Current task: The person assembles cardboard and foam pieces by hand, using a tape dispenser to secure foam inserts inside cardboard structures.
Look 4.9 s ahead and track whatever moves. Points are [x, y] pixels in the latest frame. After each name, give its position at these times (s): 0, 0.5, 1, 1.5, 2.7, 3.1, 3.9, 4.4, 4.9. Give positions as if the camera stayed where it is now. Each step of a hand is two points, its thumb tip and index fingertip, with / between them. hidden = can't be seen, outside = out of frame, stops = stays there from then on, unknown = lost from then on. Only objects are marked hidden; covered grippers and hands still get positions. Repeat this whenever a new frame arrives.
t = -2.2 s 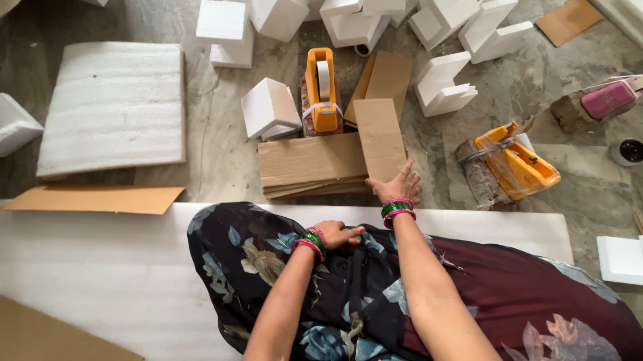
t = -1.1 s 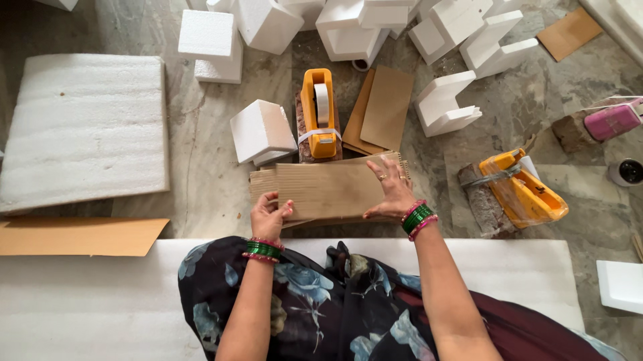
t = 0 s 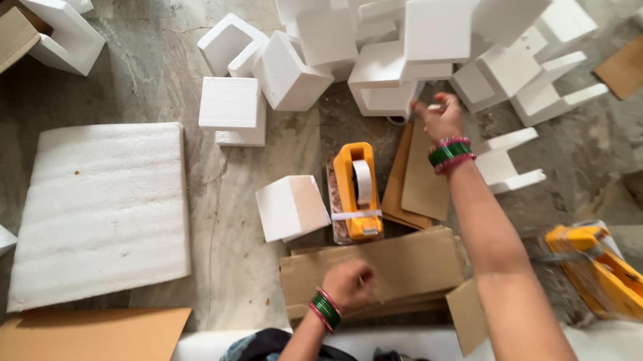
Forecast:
tan cardboard liner strip: [466, 316] [466, 316] [466, 316] [466, 316] [466, 316] [466, 316] [466, 316] [466, 316] [483, 325]
white U-shaped foam piece: [437, 38] [440, 48] [509, 84] [407, 252] [380, 301] [409, 279] [470, 325] [411, 337] [408, 335]
white U-shaped foam piece: [384, 80] [384, 80] [460, 147] [491, 214] stops
left hand: [373, 279]/[370, 275] [373, 283]/[367, 276] [383, 285]/[379, 271] [364, 312]/[367, 277] [375, 329]/[361, 314] [407, 340]/[376, 307] outside/[412, 354] [411, 358]/[368, 330] [377, 338]/[352, 315]
right hand: [411, 104]/[436, 99] [415, 49]/[408, 63] [491, 108]/[498, 109] [501, 313]/[496, 285] [422, 279]/[409, 264] [345, 303]/[347, 278] [514, 346]/[545, 313] [427, 332]/[450, 302] [468, 318]/[448, 281]

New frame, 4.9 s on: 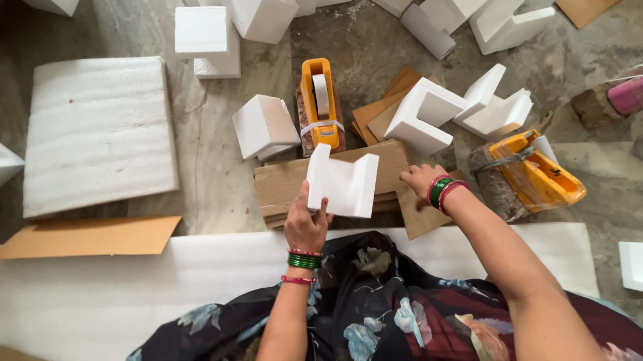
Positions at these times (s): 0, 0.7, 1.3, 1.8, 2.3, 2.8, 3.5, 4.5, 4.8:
tan cardboard liner strip: [426, 209] [445, 203] [401, 178] [346, 178] [391, 161] [351, 166] [341, 160] [342, 169] [343, 171]
white U-shaped foam piece: [342, 183] [337, 177] [312, 148] [312, 148] [312, 148] [321, 157] [333, 169] [336, 169] [339, 167]
left hand: [325, 199]/[304, 180] [340, 206]/[298, 177] [314, 208]/[296, 182] [326, 194]/[295, 172] [313, 187]/[307, 186] [286, 173]/[292, 145] [327, 165]/[313, 133] [331, 175]/[310, 145] [330, 171]/[314, 144]
right hand: [414, 205]/[400, 176] [419, 208]/[440, 176] [395, 158]/[384, 133] [360, 140]/[365, 105] [465, 108]/[443, 94] [390, 146]/[395, 129] [359, 144]/[364, 126] [360, 158]/[355, 120] [357, 165]/[353, 125]

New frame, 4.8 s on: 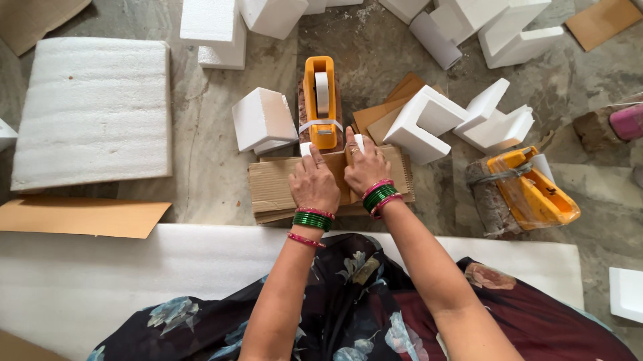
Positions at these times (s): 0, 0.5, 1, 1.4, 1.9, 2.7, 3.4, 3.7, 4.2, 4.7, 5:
tan cardboard liner strip: [338, 174] [333, 174] [334, 178] [302, 174] [336, 173] [338, 173] [341, 177] [341, 177] [339, 178] [340, 174] [326, 179]
white U-shaped foam piece: [334, 170] [332, 169] [332, 174] [300, 171] [336, 168] [336, 170] [336, 172] [338, 173] [337, 174] [339, 169] [325, 174]
brown corrugated cardboard strip: [273, 183] [273, 183] [273, 183] [273, 183] [391, 163] [369, 165] [278, 176] [278, 176] [282, 176] [282, 176] hidden
dark creased cardboard strip: hidden [273, 174] [273, 174] [273, 174] [273, 174] [273, 174] [258, 174] [225, 152] [202, 164] stops
long tan cardboard strip: hidden [198, 182] [198, 182] [198, 182] [198, 182] [198, 182] [198, 182] [159, 182] [142, 192] stops
left hand: [324, 174]/[309, 145] [322, 174]/[306, 146] [325, 194]/[311, 151] [278, 181]/[275, 139] [313, 176]/[313, 140] [319, 177]/[316, 141] [300, 184]/[290, 161] [266, 197]/[245, 170] [272, 180]/[252, 172] [334, 168]/[306, 156] [321, 187]/[285, 157]
right hand: [352, 169]/[350, 129] [349, 170]/[348, 129] [338, 168]/[351, 135] [404, 177]/[414, 170] [386, 181]/[406, 169] [374, 183]/[377, 175] [355, 171]/[378, 145] [355, 173]/[378, 147] [354, 174]/[376, 147] [352, 173]/[376, 147] [342, 177]/[364, 147]

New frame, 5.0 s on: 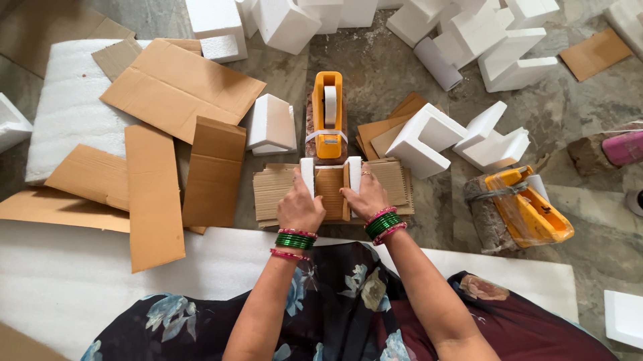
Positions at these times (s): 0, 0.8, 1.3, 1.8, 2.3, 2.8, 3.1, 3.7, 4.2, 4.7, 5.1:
left hand: [326, 198]/[293, 168] [298, 218]/[311, 158] [305, 219]/[315, 157] [307, 225]/[319, 162] [313, 217]/[317, 156] [319, 216]/[321, 156] [314, 210]/[315, 155] [315, 210]/[314, 160] [318, 214]/[313, 159] [314, 213]/[315, 164] [312, 217]/[316, 168]
right hand: [346, 190]/[368, 162] [328, 177]/[306, 156] [368, 183]/[357, 171] [350, 184]/[346, 180] [345, 180]/[338, 167] [362, 141]/[356, 134] [354, 150]/[340, 149] [332, 131]/[335, 133] [337, 185]/[341, 185] [351, 167]/[351, 161] [332, 151]/[335, 153]

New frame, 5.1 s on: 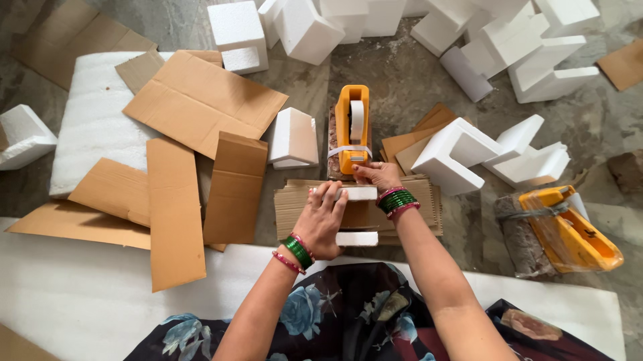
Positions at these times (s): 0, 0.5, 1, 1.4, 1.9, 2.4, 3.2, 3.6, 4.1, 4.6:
tan cardboard liner strip: [359, 216] [360, 219] [378, 203] [370, 201] [366, 202] [371, 202] [370, 206] [369, 205] [368, 210] [370, 201]
white U-shaped foam piece: [356, 216] [356, 218] [377, 202] [370, 201] [367, 202] [370, 202] [371, 206] [371, 206] [370, 210] [372, 201]
brown corrugated cardboard strip: hidden [339, 189] [355, 226] [369, 257] [365, 264] [365, 267] [366, 266] [366, 268] [368, 270] [368, 262]
left hand: [337, 239]/[342, 189] [340, 242]/[345, 195] [367, 231]/[369, 174] [373, 180]/[356, 149] [353, 147]/[352, 148] [356, 197]/[354, 198] [356, 185]/[344, 161] [355, 167]/[348, 168] [355, 177]/[342, 177] [327, 229]/[324, 239]
right hand: [356, 166]/[359, 169] [355, 183]/[358, 174] [385, 194]/[380, 166] [379, 189]/[382, 171] [375, 190]/[378, 174] [376, 192]/[381, 174] [384, 196]/[385, 177] [378, 194]/[382, 177] [385, 200]/[382, 179] [381, 189]/[383, 173]

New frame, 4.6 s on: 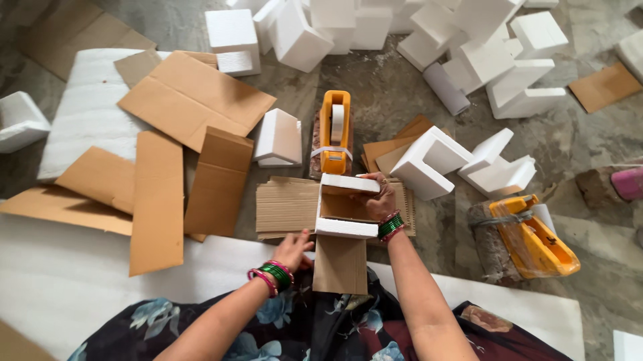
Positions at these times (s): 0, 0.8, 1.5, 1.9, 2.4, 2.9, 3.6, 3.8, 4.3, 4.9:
tan cardboard liner strip: [346, 206] [346, 207] [320, 215] [315, 214] [326, 213] [328, 213] [329, 214] [330, 214] [327, 212] [320, 221]
white U-shaped foam piece: [348, 206] [346, 209] [322, 211] [317, 211] [327, 212] [329, 212] [330, 213] [331, 212] [327, 212] [323, 221]
brown corrugated cardboard strip: [341, 264] [337, 243] hidden hidden hidden hidden hidden hidden hidden hidden
left hand: [304, 230]/[302, 241] [314, 231]/[310, 228] [298, 216]/[291, 189] [298, 218]/[292, 190] [306, 198]/[317, 182] [308, 199]/[316, 183] [311, 201]/[317, 184] [312, 201]/[317, 184] [307, 199]/[315, 183] [331, 167]/[317, 184]
right hand: [356, 195]/[359, 179] [352, 198]/[361, 183] [354, 200]/[357, 200] [313, 230]/[340, 217] [330, 228]/[343, 227] [334, 151]/[339, 155] [341, 212]/[343, 211] [338, 202]/[339, 202] [348, 181]/[347, 167] [332, 207]/[332, 184]

